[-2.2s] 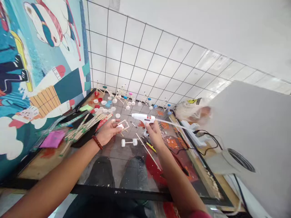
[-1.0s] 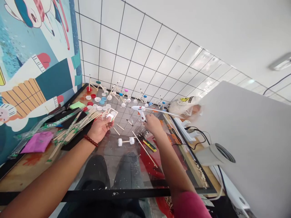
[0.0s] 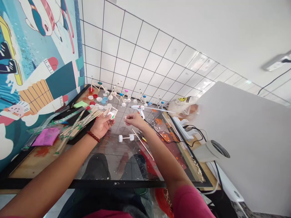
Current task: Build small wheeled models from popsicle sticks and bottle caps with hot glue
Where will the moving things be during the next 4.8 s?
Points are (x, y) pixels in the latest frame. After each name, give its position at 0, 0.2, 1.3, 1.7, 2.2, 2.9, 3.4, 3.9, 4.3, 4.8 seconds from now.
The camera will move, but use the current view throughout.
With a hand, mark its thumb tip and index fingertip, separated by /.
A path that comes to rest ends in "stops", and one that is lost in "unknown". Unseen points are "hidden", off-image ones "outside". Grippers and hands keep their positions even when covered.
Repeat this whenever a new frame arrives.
wooden stick frame with white bottle cap: (112, 113) (113, 114) (114, 114) (113, 114) (115, 115) (116, 116) (114, 115) (115, 115) (119, 118) (123, 123)
pair of short wooden sticks: (126, 120) (125, 123) (127, 122) (122, 121) (122, 119) (123, 119) (125, 121) (125, 123) (133, 116) (137, 117)
left hand: (113, 115)/(110, 113) (113, 115)/(109, 114) (113, 116)/(112, 114) (113, 116)/(111, 114) (114, 118)/(113, 114) (114, 119)/(114, 115) (114, 117)/(113, 114) (114, 118)/(113, 116) (118, 121)/(117, 118) (123, 126)/(122, 121)
right hand: (125, 121)/(125, 123) (125, 123)/(125, 125) (129, 122)/(126, 123) (123, 121)/(123, 120) (122, 117)/(122, 118) (122, 118)/(119, 119) (124, 122)/(124, 124) (124, 124)/(123, 126) (131, 116)/(132, 118) (135, 115)/(135, 118)

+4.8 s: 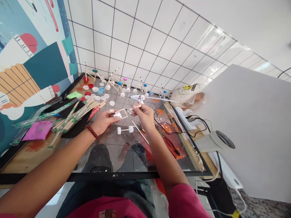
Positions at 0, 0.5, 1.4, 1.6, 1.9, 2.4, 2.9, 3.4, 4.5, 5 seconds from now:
right hand: (133, 106)/(133, 108) (128, 109)/(128, 111) (129, 109)/(129, 110) (129, 109)/(130, 110) stops

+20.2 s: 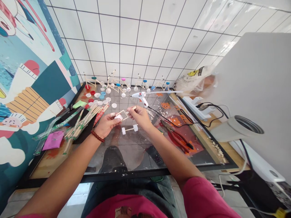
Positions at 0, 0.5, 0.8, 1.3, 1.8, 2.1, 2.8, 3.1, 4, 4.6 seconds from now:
pair of short wooden sticks: (131, 110) (131, 110) (131, 110) (131, 110) (128, 107) (126, 105) (130, 109) stops
right hand: (127, 108)/(128, 112) (127, 108)/(128, 112) (127, 108)/(128, 112) (127, 108)/(128, 111) (129, 106)/(128, 107) (124, 114)/(126, 107) (126, 109)/(125, 110) stops

